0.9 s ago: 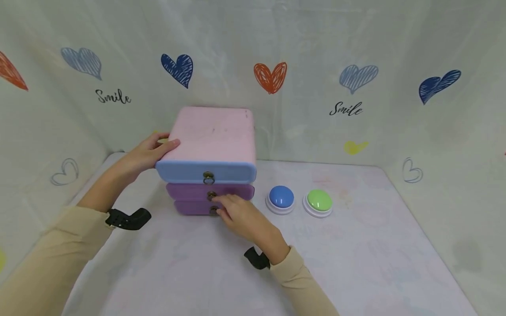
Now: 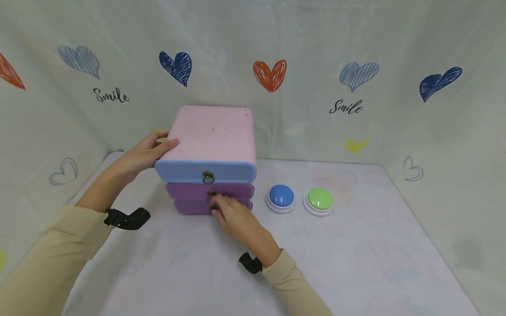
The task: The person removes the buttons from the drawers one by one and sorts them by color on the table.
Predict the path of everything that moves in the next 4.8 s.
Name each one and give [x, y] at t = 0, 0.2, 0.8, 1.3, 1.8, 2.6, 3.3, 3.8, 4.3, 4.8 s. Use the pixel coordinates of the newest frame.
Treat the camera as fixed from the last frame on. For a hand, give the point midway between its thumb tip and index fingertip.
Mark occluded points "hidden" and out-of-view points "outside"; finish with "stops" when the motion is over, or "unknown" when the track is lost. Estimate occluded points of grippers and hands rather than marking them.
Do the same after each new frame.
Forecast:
purple drawer with ring pull: [209, 192] [209, 192] [209, 195] [208, 201] [207, 208] [206, 216] [205, 222] stops
right hand: [208, 208] [209, 207] [210, 212] [210, 226] [203, 242] [201, 257] [200, 271] [200, 281] [200, 290] [224, 237]

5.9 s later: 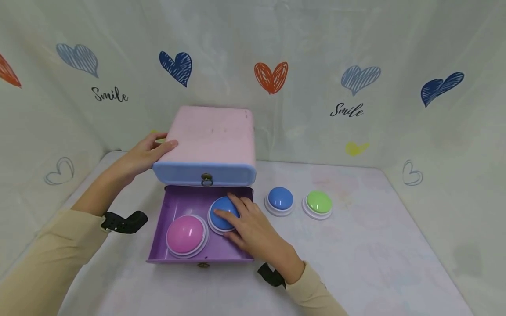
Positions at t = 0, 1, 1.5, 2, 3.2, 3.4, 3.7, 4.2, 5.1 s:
blue button with white base: [225, 214] [224, 218] [233, 212] [268, 207] [281, 235] [281, 235] stops
right hand: [216, 224] [213, 228] [224, 222] [259, 219] [274, 242] [275, 243] [277, 244] [277, 244] [273, 237]

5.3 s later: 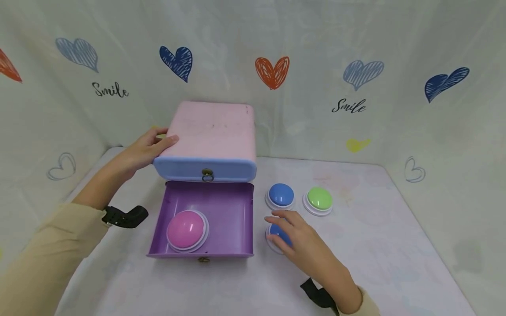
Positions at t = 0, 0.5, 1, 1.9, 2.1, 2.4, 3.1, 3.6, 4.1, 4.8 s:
pink button with white base: [187, 230] [187, 230] [187, 230] [186, 231] [186, 231] [186, 230] [194, 226] [216, 219] [243, 216] [303, 195]
right hand: [265, 232] [219, 238] [194, 238] [177, 237] [176, 237] [175, 236] [183, 229] [206, 222] [236, 220] [300, 196]

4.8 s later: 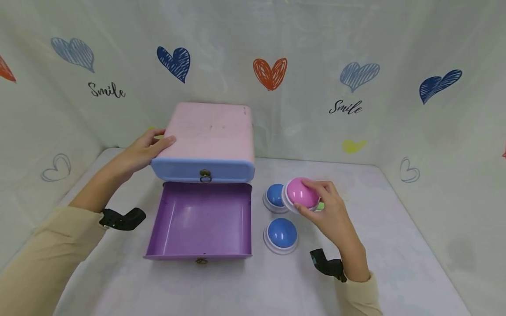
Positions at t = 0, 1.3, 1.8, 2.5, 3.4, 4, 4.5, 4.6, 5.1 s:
pink button with white base: [301, 195] [353, 201] stops
right hand: [298, 196] [355, 199] [356, 201] [358, 203] [346, 189] [295, 201] [242, 248] [228, 262] [203, 288]

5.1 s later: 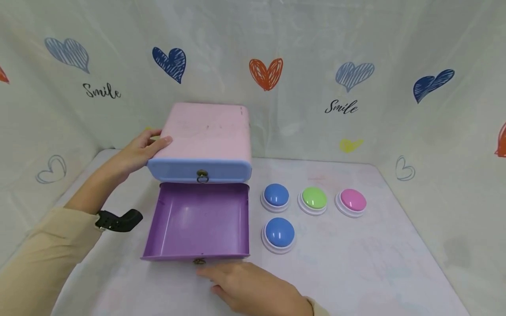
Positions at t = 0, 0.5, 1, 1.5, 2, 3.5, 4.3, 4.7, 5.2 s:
purple drawer with ring pull: [199, 222] [199, 222] [199, 222] [199, 221] [199, 222] [199, 216] [200, 206] [201, 202] [203, 195]
right hand: [200, 288] [197, 283] [199, 276] [197, 277] [195, 278] [196, 264] [196, 238] [197, 228] [200, 212]

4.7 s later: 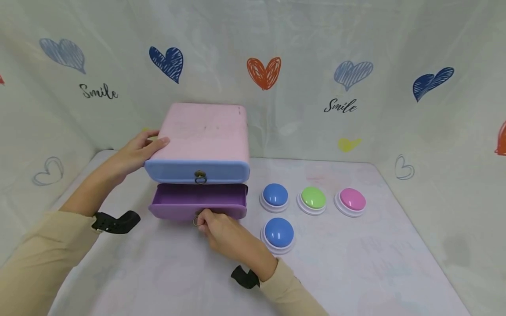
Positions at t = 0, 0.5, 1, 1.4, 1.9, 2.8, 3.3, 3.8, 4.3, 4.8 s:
purple drawer with ring pull: [199, 203] [201, 195] stops
right hand: [195, 229] [198, 213] [199, 208] [199, 206] [199, 205] [204, 221] [202, 223] [202, 219] [205, 223] [204, 237]

